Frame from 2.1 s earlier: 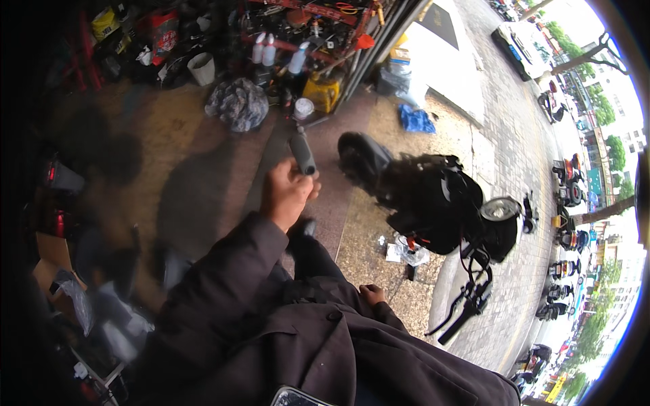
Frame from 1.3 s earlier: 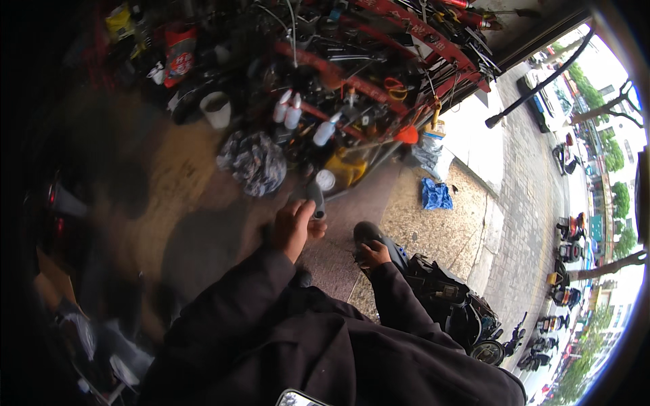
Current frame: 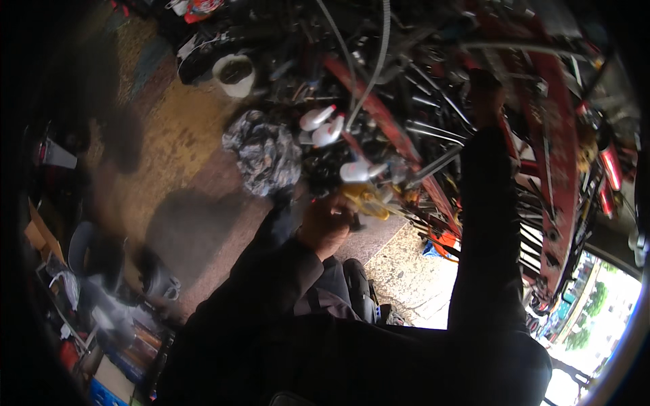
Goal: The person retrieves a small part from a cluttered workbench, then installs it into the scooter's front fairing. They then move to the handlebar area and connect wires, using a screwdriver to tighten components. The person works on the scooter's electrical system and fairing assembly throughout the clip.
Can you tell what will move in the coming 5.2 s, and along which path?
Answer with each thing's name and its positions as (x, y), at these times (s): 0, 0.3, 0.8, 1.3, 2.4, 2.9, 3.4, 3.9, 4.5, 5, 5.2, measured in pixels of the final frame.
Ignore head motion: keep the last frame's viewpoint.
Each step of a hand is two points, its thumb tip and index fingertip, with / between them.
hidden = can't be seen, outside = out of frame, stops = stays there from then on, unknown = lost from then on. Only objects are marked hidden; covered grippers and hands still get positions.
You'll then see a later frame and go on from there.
gray plastic bag hook: (354, 222) (338, 216) (331, 214) hidden (418, 260) (391, 353) outside outside outside outside outside
left hand: (348, 216)/(351, 211) (328, 207)/(333, 204) (322, 208)/(325, 205) (311, 196)/(312, 190) (409, 261)/(414, 253) (392, 349)/(399, 340) outside outside outside outside outside
right hand: (474, 82)/(474, 76) (467, 58)/(471, 51) (474, 54)/(479, 50) (480, 56)/(486, 53) (422, 292)/(427, 287) (381, 363)/(387, 362) outside outside outside outside outside

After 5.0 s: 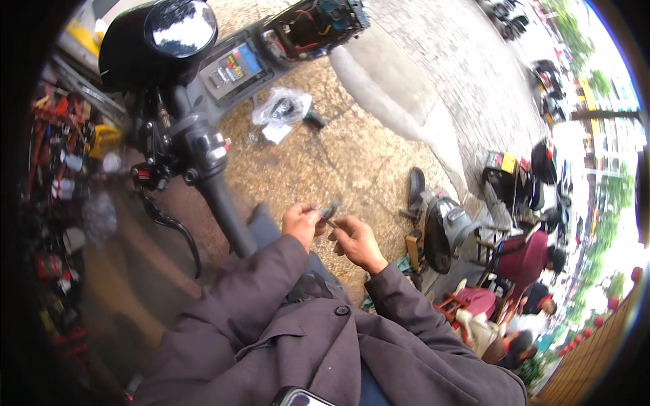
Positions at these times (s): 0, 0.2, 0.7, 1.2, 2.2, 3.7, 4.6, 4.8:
gray plastic bag hook: (329, 212) (334, 185) (306, 116) (259, 75) (187, 85) (184, 83) (180, 81) (180, 80)
small brass-colored screwdriver bit: (332, 223) (328, 191) (320, 113) (267, 74) (195, 80) (190, 81) stops
left hand: (317, 211)/(317, 206) (325, 184)/(320, 175) (302, 115)/(297, 112) (255, 81)/(250, 79) (186, 89)/(186, 83) (182, 91)/(184, 84) stops
right hand: (334, 231)/(333, 226) (342, 197)/(341, 193) (325, 114)/(324, 113) (273, 73)/(271, 74) (199, 80)/(198, 83) (193, 78)/(196, 85) stops

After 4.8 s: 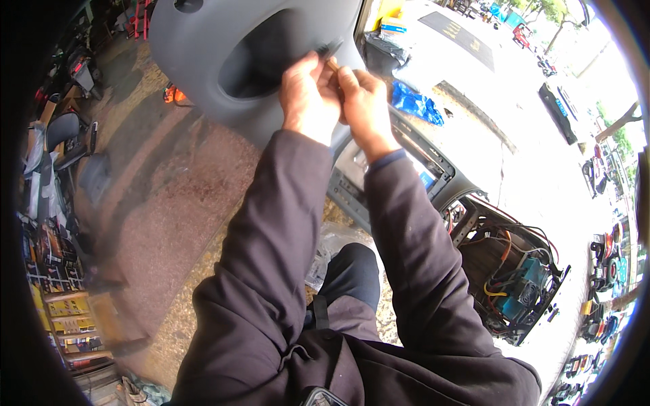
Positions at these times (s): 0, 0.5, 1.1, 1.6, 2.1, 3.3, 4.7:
gray plastic bag hook: (329, 51) (331, 51) (335, 50) (330, 52) (322, 59) (311, 57) (316, 53)
small brass-colored screwdriver bit: (333, 65) (332, 63) (335, 62) hidden hidden (323, 54) (339, 66)
left hand: (310, 53)/(318, 54) (310, 53)/(317, 54) (312, 49)/(316, 50) (313, 53)/(298, 59) (313, 51)/(268, 47) (306, 50)/(260, 45) (321, 53)/(314, 22)
right hand: (338, 73)/(335, 85) (342, 60)/(333, 76) (340, 60)/(334, 75) (337, 59)/(335, 73) (336, 59)/(334, 70) (325, 56)/(331, 57) (327, 60)/(334, 67)

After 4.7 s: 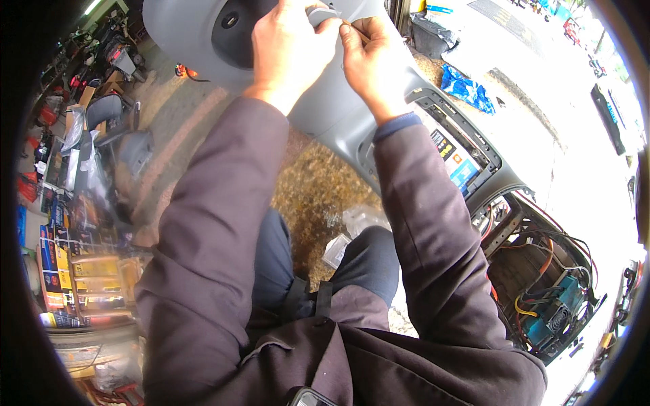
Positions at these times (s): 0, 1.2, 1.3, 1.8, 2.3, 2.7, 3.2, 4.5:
gray plastic bag hook: (323, 16) (340, 6) (341, 6) (343, 3) (343, 4) (342, 4) (354, 1) (349, 0)
left hand: (330, 17)/outside (349, 19)/(314, 29) (349, 19)/(314, 30) (352, 18)/(313, 28) (351, 20)/(303, 21) (350, 19)/(279, 14) outside (345, 21)/(292, 15)
right hand: (342, 25)/(352, 33) (358, 21)/(359, 41) (355, 27)/(356, 44) (350, 28)/(359, 42) (359, 17)/(362, 30) (343, 27)/(358, 20) (336, 25)/(355, 23) (337, 23)/(359, 20)

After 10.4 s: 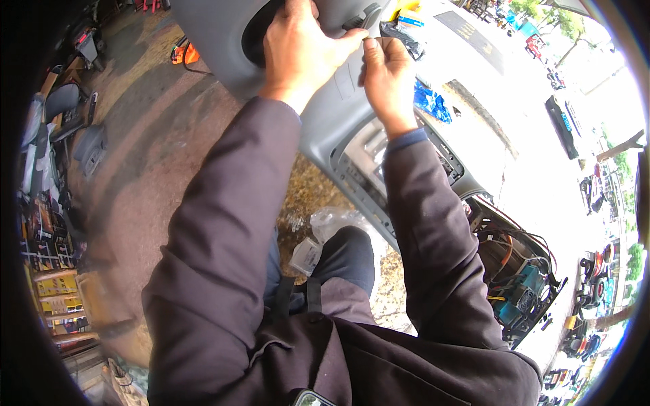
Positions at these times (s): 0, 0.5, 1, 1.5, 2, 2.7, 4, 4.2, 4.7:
gray plastic bag hook: (370, 16) (370, 18) (370, 17) (363, 21) (363, 21) hidden (364, 16) (362, 18) (355, 21)
left hand: (361, 34)/(313, 18) (361, 35)/(313, 19) (356, 30)/(315, 17) (322, 81)/(303, 73) (239, 101)/(219, 100) (292, 142)/(285, 140) (364, 32)/(335, 22) (367, 38)/(352, 24) (347, 49)/(348, 27)
right hand: (371, 32)/(361, 49) (368, 32)/(360, 49) (372, 33)/(364, 51) (372, 33)/(364, 50) (366, 35)/(366, 48) (373, 34)/(372, 39) (367, 33)/(364, 50) (367, 33)/(357, 50) (367, 33)/(354, 52)

